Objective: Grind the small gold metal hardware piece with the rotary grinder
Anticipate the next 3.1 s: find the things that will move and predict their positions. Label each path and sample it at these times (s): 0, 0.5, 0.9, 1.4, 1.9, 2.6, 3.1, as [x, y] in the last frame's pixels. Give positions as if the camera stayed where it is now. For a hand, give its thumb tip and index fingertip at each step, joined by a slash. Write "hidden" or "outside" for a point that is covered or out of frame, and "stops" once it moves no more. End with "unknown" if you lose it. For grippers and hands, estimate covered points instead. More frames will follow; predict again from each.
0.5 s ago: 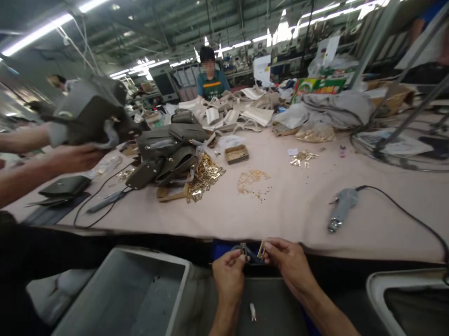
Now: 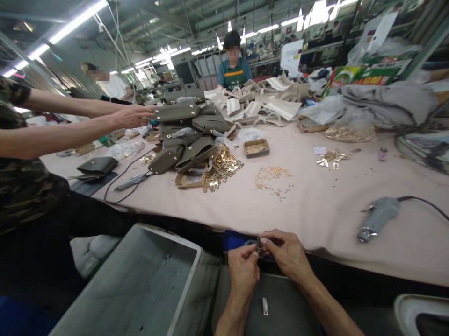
left hand: [260, 248]/[264, 245] [258, 249]/[265, 244] [264, 252]/[265, 248] [263, 256]/[262, 247] [264, 259]/[267, 250] [262, 256]/[261, 243] [261, 253]/[267, 247]
right hand: [261, 238]/[259, 238] [261, 238]/[258, 239] [263, 241]/[258, 242] [268, 245]/[258, 241] [267, 249]/[261, 249] [264, 247]/[259, 248] [263, 246]/[258, 246]

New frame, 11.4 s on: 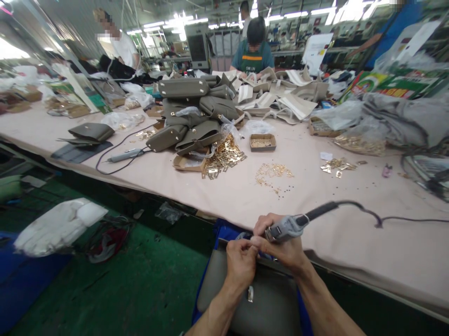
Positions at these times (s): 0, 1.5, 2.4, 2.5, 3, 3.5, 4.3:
gray corded rotary grinder: [282, 230] [321, 180] [307, 185] [307, 185] [307, 186] [307, 186] [311, 234]
small gold metal hardware piece: [253, 245] [257, 236] [256, 231] [256, 232] [256, 232] [255, 232] [258, 237]
left hand: [258, 243]/[261, 258] [260, 239]/[262, 241] [258, 234]/[259, 235] [258, 234]/[259, 235] [259, 235]/[259, 236] [258, 235]/[259, 236] [256, 240]/[264, 243]
right hand: [252, 242]/[258, 238] [319, 169]/[323, 171] [304, 175]/[308, 177] [304, 174]/[308, 177] [306, 175]/[309, 177] [306, 175]/[309, 178] [293, 220]/[298, 220]

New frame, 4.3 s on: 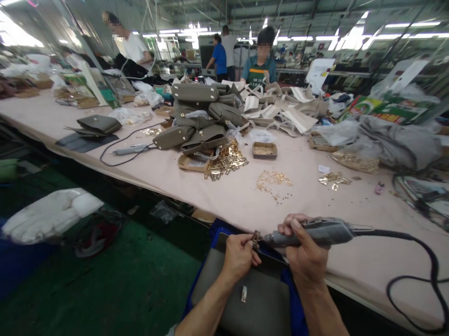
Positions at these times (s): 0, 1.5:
gray corded rotary grinder: [309, 234] [296, 243]
small gold metal hardware piece: [256, 239] [256, 249]
right hand: [293, 221]/[297, 222] [268, 248]/[271, 243]

